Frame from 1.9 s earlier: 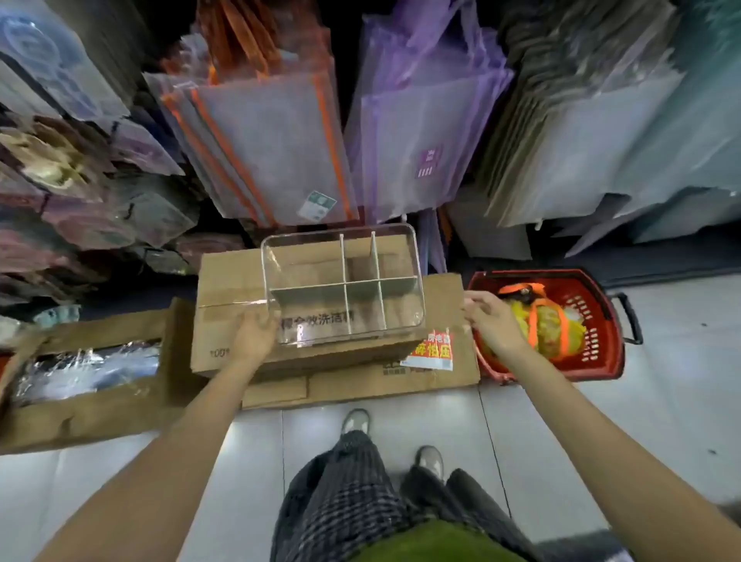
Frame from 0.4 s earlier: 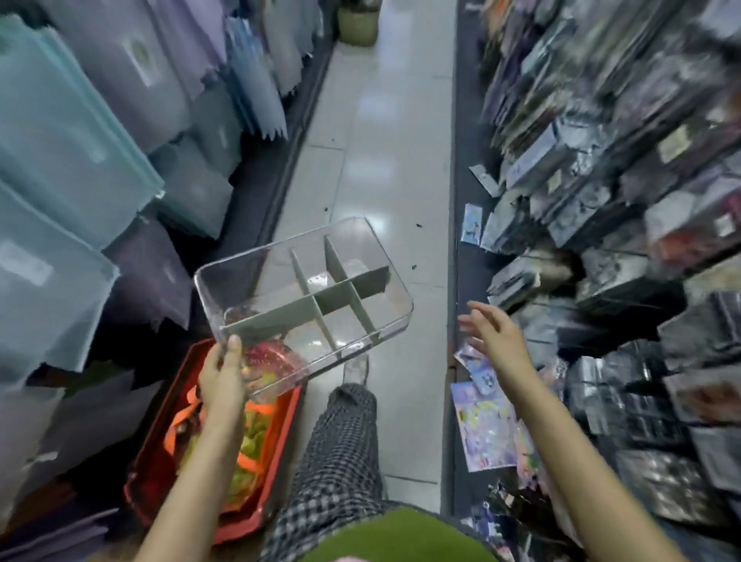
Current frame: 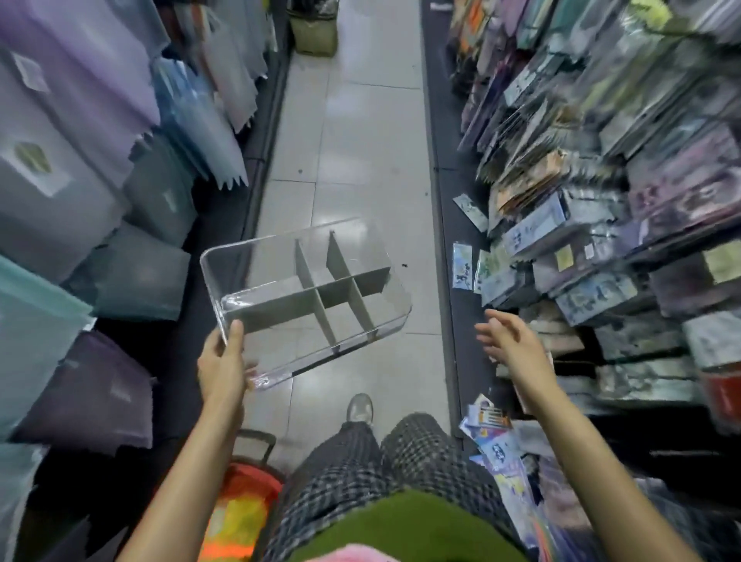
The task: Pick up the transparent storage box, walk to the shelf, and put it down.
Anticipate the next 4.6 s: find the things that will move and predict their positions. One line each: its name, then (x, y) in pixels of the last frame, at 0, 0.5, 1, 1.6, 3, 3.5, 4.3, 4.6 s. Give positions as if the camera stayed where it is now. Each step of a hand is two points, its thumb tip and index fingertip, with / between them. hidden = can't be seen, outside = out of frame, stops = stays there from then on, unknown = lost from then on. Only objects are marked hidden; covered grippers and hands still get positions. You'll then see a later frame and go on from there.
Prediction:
transparent storage box with dividers: (306, 300) (313, 118) outside outside outside outside outside outside
left hand: (236, 322)/(237, 325) (268, 117)/(270, 129) outside outside outside outside outside outside
right hand: (491, 320)/(483, 314) (459, 134)/(456, 138) outside outside outside outside outside outside

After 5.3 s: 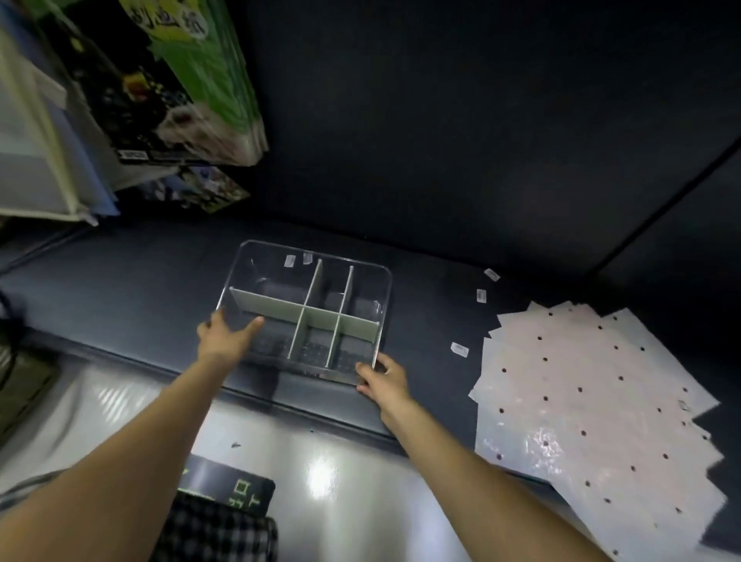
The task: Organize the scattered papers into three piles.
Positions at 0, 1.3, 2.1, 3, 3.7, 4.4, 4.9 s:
transparent storage box with dividers: (306, 311) (382, 324) stops
large dotted plastic bag: hidden (627, 413) (730, 437) (435, 369) (440, 374) stops
small dotted plastic bag: hidden hidden hidden hidden (734, 458) (721, 443) (721, 443)
large dotted plastic bag: hidden hidden hidden hidden hidden outside (675, 462)
left hand: (262, 320)/(223, 308) (469, 420)/(447, 400) (490, 420)/(469, 391) (406, 351)/(405, 307) (520, 407)/(511, 362) (535, 436)/(518, 403) (508, 384)/(494, 349)
right hand: (354, 365)/(369, 353) (544, 421)/(532, 392) (680, 403)/(675, 404) (694, 435)/(730, 422) (552, 373)/(552, 383) (702, 422)/(694, 424) (587, 376)/(582, 365)

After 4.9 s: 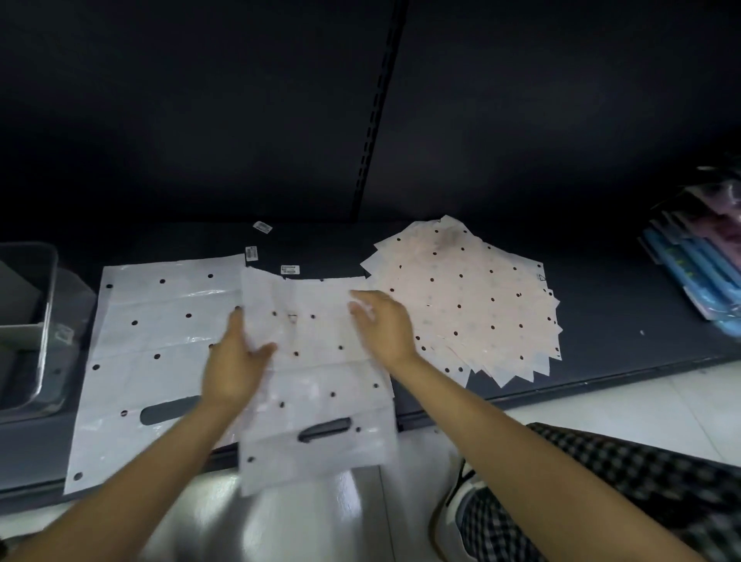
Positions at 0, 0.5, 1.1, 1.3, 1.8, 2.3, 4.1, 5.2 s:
large dotted plastic bag: (315, 377) (159, 348) (159, 348) (159, 348) hidden hidden hidden hidden
large dotted plastic bag: hidden (457, 316) (334, 354) (270, 357) (173, 360) (173, 360) hidden hidden
large dotted plastic bag: hidden hidden hidden hidden (459, 306) (454, 318) (166, 363) (166, 363)
small dotted plastic bag: hidden hidden hidden hidden hidden hidden (461, 306) (297, 318)
left hand: (273, 342)/(252, 309) (195, 336)/(182, 302) (312, 331)/(301, 304) (201, 329)/(184, 290) (222, 358)/(217, 327) (273, 376)/(270, 336) (207, 342)/(197, 324) (292, 364)/(282, 332)
right hand: (353, 304)/(351, 294) (462, 317)/(462, 315) (306, 323)/(292, 314) (381, 311)/(381, 290) (452, 308)/(453, 309) (407, 320)/(415, 308) (459, 313)/(459, 316) (366, 325)/(346, 312)

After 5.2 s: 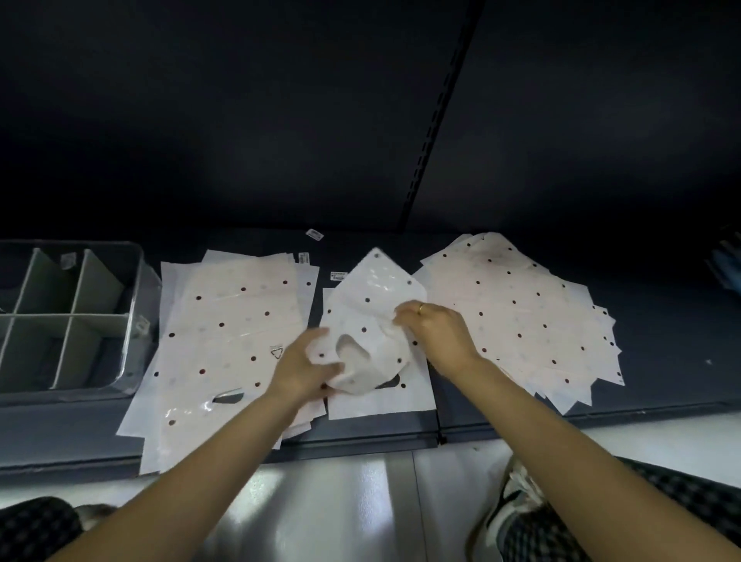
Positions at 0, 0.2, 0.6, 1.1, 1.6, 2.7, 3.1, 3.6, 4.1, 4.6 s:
small dotted plastic bag: (368, 322) (385, 351) (401, 350) (401, 350) (401, 350) hidden hidden hidden hidden hidden
large dotted plastic bag: hidden hidden hidden (466, 348) (262, 357) (241, 343) (241, 343) (241, 343) hidden hidden
large dotted plastic bag: hidden hidden hidden hidden hidden hidden (535, 333) (348, 332) (256, 337) (256, 337)
small dotted plastic bag: hidden hidden hidden hidden hidden hidden hidden hidden (529, 337) (408, 360)
left hand: (343, 367)/(334, 336) (369, 381)/(366, 377) (355, 406)/(358, 362) (421, 377)/(394, 314) (227, 325)/(200, 289) (320, 335)/(319, 296) (350, 316)/(341, 284) (303, 328)/(288, 283) (215, 334)/(210, 297) (360, 346)/(344, 311)
right hand: (414, 334)/(396, 320) (392, 318)/(379, 308) (483, 339)/(502, 321) (431, 288)/(438, 321) (515, 340)/(536, 330) (505, 343)/(518, 326) (495, 315)/(491, 317) (445, 319)/(445, 305) (506, 329)/(505, 334) (400, 324)/(399, 333)

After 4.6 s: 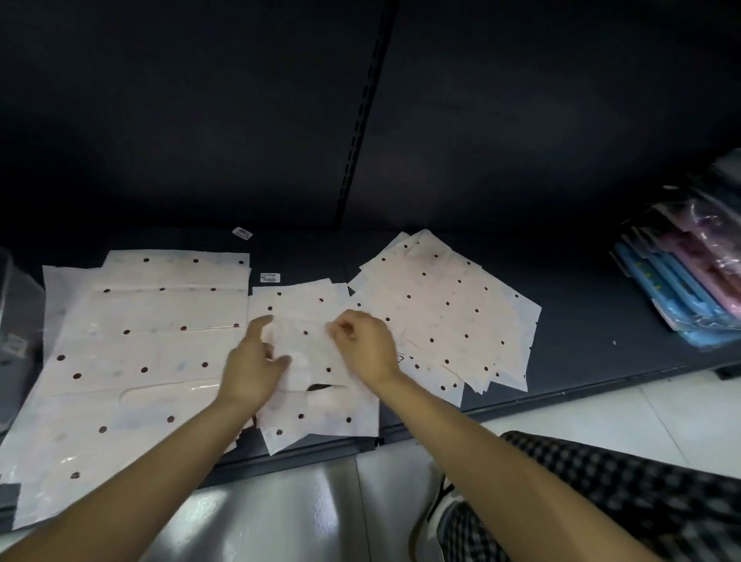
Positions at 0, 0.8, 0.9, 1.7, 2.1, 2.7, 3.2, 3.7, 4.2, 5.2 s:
large dotted plastic bag: hidden (390, 308) (350, 312) (311, 353) (316, 353) (183, 367) (159, 365) (123, 367) stops
small dotted plastic bag: hidden hidden hidden (437, 338) (385, 355) (384, 367) (312, 358) (312, 358) hidden hidden
small dotted plastic bag: hidden hidden hidden hidden hidden hidden hidden (429, 348) (316, 362) (321, 369)
left hand: (290, 352)/(272, 315) (314, 331)/(316, 328) (303, 309)/(306, 312) (274, 344)/(265, 333) (291, 364)/(293, 346) (95, 339)/(120, 320) (198, 411)/(184, 340) (141, 384)/(152, 334) (291, 390)/(303, 355) (323, 392)/(323, 343)
right hand: (333, 326)/(333, 335) (350, 308)/(351, 305) (315, 324)/(310, 316) (433, 318)/(433, 322) (365, 340)/(362, 325) (404, 332)/(403, 336) (401, 328)/(424, 304) (425, 328)/(422, 331) (378, 317)/(374, 314) (419, 300)/(423, 315)

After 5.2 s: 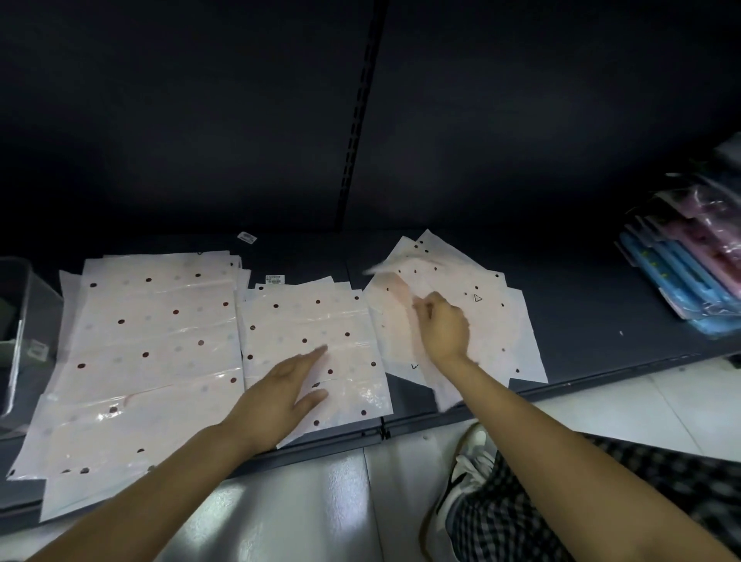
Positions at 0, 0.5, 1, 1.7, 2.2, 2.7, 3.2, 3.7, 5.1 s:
large dotted plastic bag: (446, 324) (244, 340) (141, 364) (141, 364) (141, 364) (141, 364) hidden hidden hidden
small dotted plastic bag: hidden hidden (425, 328) (310, 354) (299, 351) stops
large dotted plastic bag: hidden hidden hidden hidden (439, 316) (262, 339) (148, 380) stops
small dotted plastic bag: hidden hidden hidden hidden hidden hidden (447, 333) (420, 326) (395, 265)
left hand: (328, 387)/(326, 340) (213, 335)/(172, 280) (152, 341)/(117, 293) (248, 354)/(249, 309) (277, 356)/(276, 327) (229, 331)/(201, 302) (168, 362)/(155, 313) (229, 356)/(227, 328) (345, 344)/(354, 356)
right hand: (419, 296)/(425, 310) (402, 327)/(415, 305) (410, 303)/(413, 315) (406, 326)/(426, 303) (425, 304)/(428, 315) (388, 311)/(392, 301) (449, 333)/(452, 335) (432, 318)/(428, 322) (410, 251)/(413, 254)

